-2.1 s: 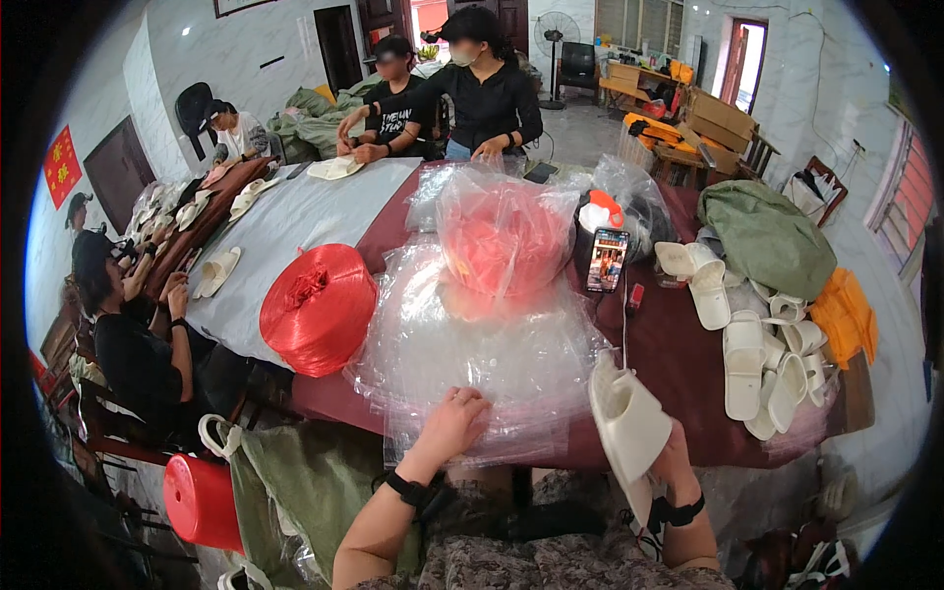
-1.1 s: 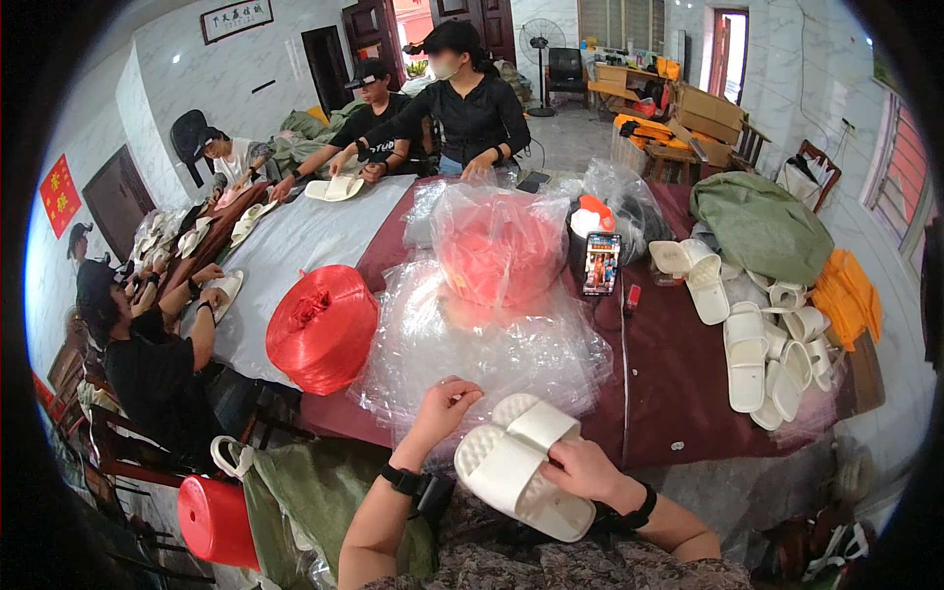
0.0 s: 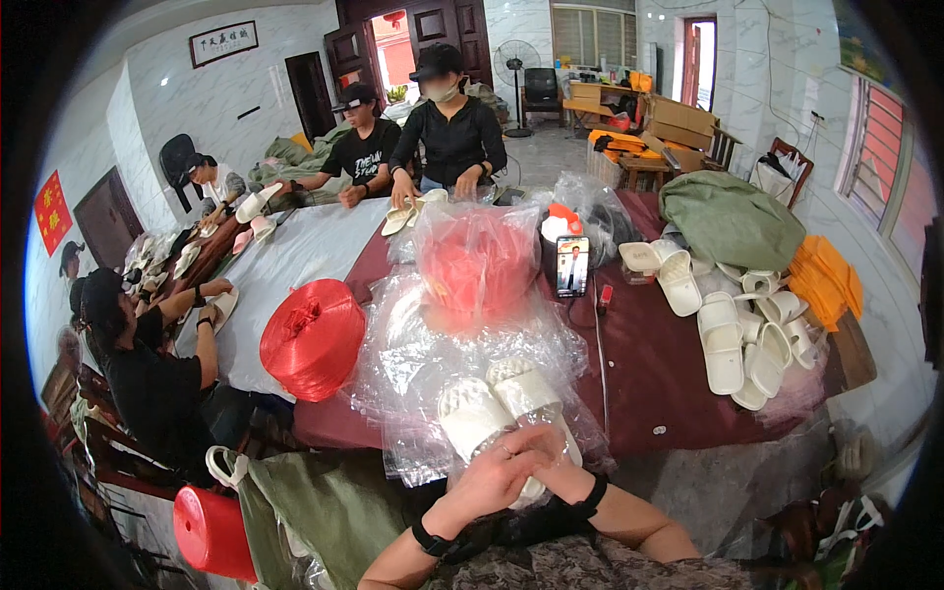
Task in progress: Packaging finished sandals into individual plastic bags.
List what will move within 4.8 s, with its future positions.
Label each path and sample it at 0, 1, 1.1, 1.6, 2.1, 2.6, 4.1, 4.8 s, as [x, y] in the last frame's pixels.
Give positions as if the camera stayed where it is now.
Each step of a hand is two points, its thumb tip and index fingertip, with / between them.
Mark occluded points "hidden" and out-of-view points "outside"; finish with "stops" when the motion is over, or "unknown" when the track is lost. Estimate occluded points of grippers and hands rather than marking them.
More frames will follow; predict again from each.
pair of cream slide sandals: [506, 420] [483, 386] [483, 386] [483, 386] [483, 386] [483, 386] [500, 433] [489, 448]
clear plastic bag: [504, 410] [485, 411] [485, 412] [489, 409] [492, 415] [494, 414] [501, 433] [491, 445]
left hand: [533, 466]/[545, 460] [460, 481]/[422, 451] [461, 483]/[422, 453] [440, 486]/[435, 467] [411, 480]/[403, 465] [444, 469]/[442, 447] [477, 473]/[483, 461] [479, 479]/[486, 472]
right hand: [505, 444]/[516, 435] [562, 474]/[562, 469] [576, 459]/[578, 457] [591, 443]/[591, 431] [615, 435]/[615, 412] [572, 443]/[565, 424] [586, 424]/[591, 417] [559, 449]/[573, 417]

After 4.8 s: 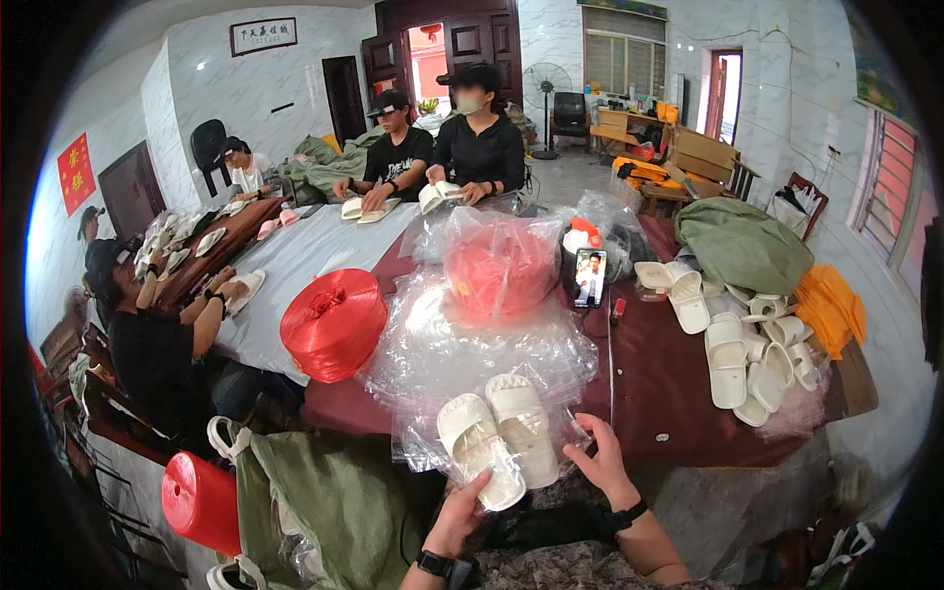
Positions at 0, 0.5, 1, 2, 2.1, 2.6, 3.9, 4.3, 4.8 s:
pair of cream slide sandals: [499, 438] [502, 436] [471, 428] [288, 513] [286, 515] [303, 497] hidden hidden hidden
clear plastic bag: [499, 440] [494, 439] [469, 434] [296, 519] [294, 521] [309, 503] hidden hidden hidden
pair of cream slide sandals: [243, 289] [243, 289] [243, 289] [243, 289] [243, 289] [243, 289] [243, 289] [333, 307] [326, 307]
left hand: [483, 473]/[490, 468] [486, 482]/[492, 469] [483, 482]/[480, 465] [307, 535]/[305, 523] [306, 544]/[304, 532] [328, 554]/[328, 548] [351, 265]/[322, 242] [341, 319]/[289, 294] [342, 320]/[305, 287]
right hand: [565, 447]/[581, 417] [539, 471]/[536, 446] [514, 470]/[517, 440] [593, 410]/[593, 409] [594, 411]/[594, 410] [586, 412]/[587, 411] [582, 416]/[585, 415] stops

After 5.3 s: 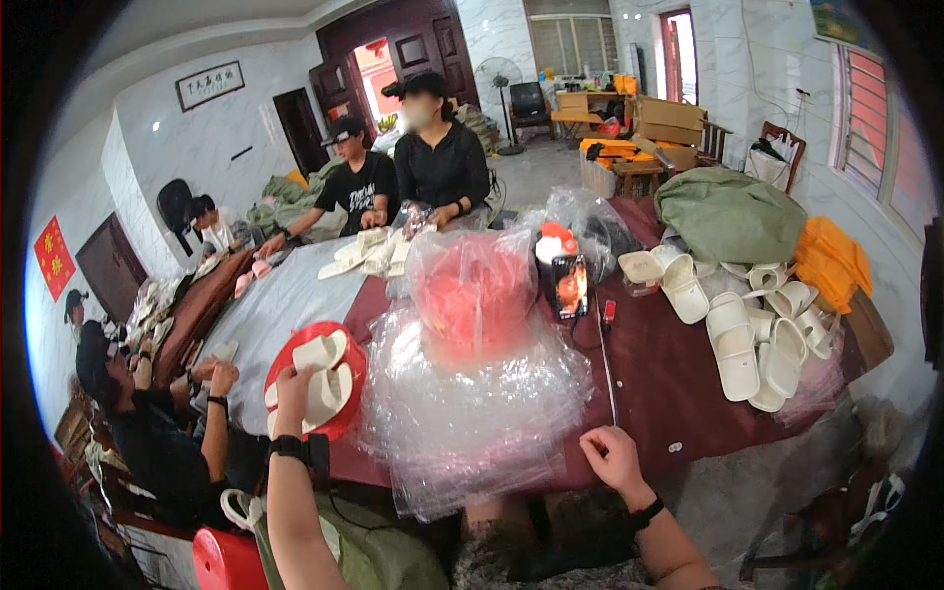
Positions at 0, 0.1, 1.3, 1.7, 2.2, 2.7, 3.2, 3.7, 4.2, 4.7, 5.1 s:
pair of cream slide sandals: [314, 378] [323, 377] [536, 401] [535, 397] [539, 393] [574, 459] [642, 476] [571, 505] [543, 484] [526, 472] [503, 437]
clear plastic bag: hidden hidden [476, 424] [476, 424] [463, 424] [470, 434] [475, 434] [475, 431] [488, 431] [510, 452] [508, 441]
left hand: [317, 364]/[317, 363] [318, 363]/[321, 362] [486, 426]/[464, 393] [473, 453]/[450, 423] [477, 451]/[469, 432] [523, 482]/[506, 457] [487, 486]/[489, 467] [485, 462]/[484, 446] [500, 454]/[505, 433] [535, 502]/[553, 474] [523, 533]/[565, 507]
right hand: [589, 442]/[592, 439] [589, 441]/[592, 438] [584, 438]/[587, 434] [522, 400]/[549, 387] [537, 374]/[554, 382] [581, 443]/[599, 446] [655, 455]/[657, 452] [579, 489]/[594, 485] [535, 460]/[555, 459] [530, 449]/[546, 452] [499, 408]/[519, 412]

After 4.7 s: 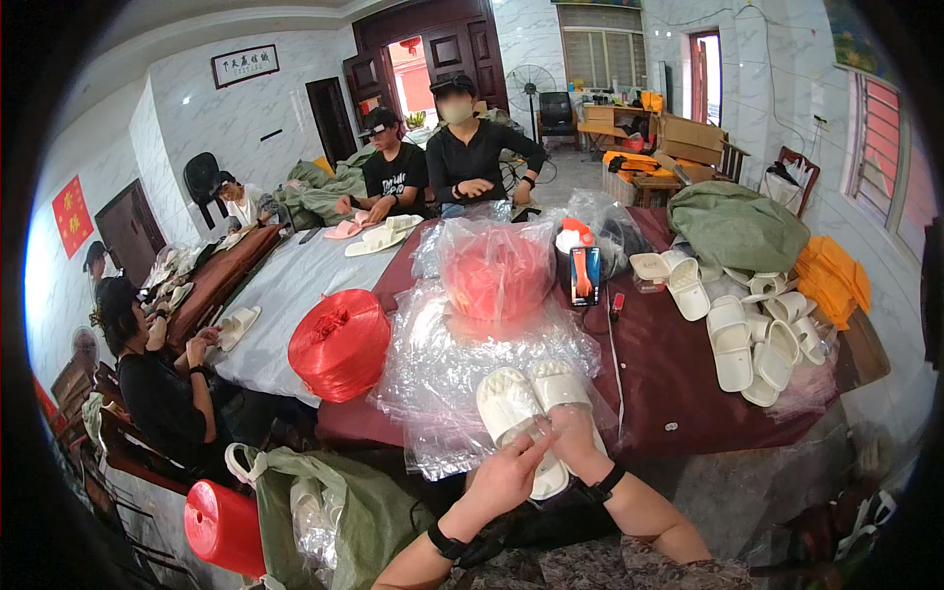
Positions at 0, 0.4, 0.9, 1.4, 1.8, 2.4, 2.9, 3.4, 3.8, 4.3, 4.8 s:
pair of cream slide sandals: [535, 417] [517, 381] [491, 378] stops
clear plastic bag: [519, 410] [519, 396] [511, 394] [495, 410] stops
left hand: [538, 461]/[556, 434] [525, 488]/[566, 462] [498, 487]/[491, 445] [436, 523]/[426, 537] [355, 583]/[289, 402] outside unknown
right hand: [535, 419]/[549, 424] [509, 378]/[527, 385] [508, 433]/[512, 404] [609, 397]/[607, 403] [622, 381]/[615, 391] [620, 383]/[614, 392] [617, 386]/[612, 394] [619, 385]/[614, 393] [621, 386]/[617, 394] [619, 384]/[615, 393] [614, 402]/[612, 373]

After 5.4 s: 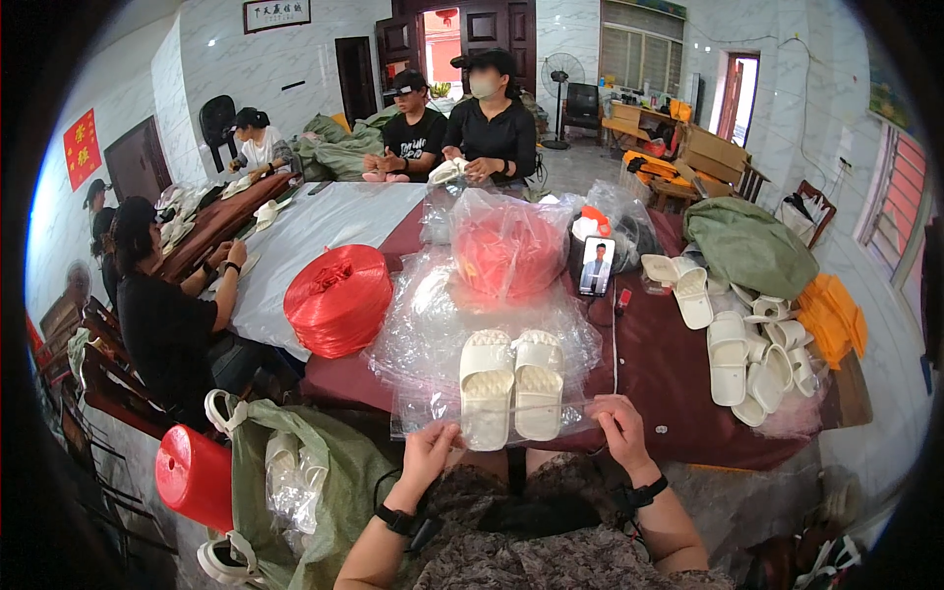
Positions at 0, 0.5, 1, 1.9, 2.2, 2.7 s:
pair of cream slide sandals: [510, 388] [510, 394] [510, 411] [550, 413] [522, 416] [188, 417]
clear plastic bag: [510, 392] [510, 397] [510, 414] [546, 420] [518, 420] [192, 429]
left hand: [457, 430]/[460, 431] [450, 430]/[441, 436] [474, 453]/[481, 456] [505, 472]/[512, 461] [495, 477]/[490, 455] [214, 481]/[194, 461]
right hand: [597, 416]/[595, 417] [579, 407]/[591, 393] [550, 425]/[585, 391] [558, 438]/[565, 416] [532, 456]/[537, 432] [613, 403]/[612, 399]

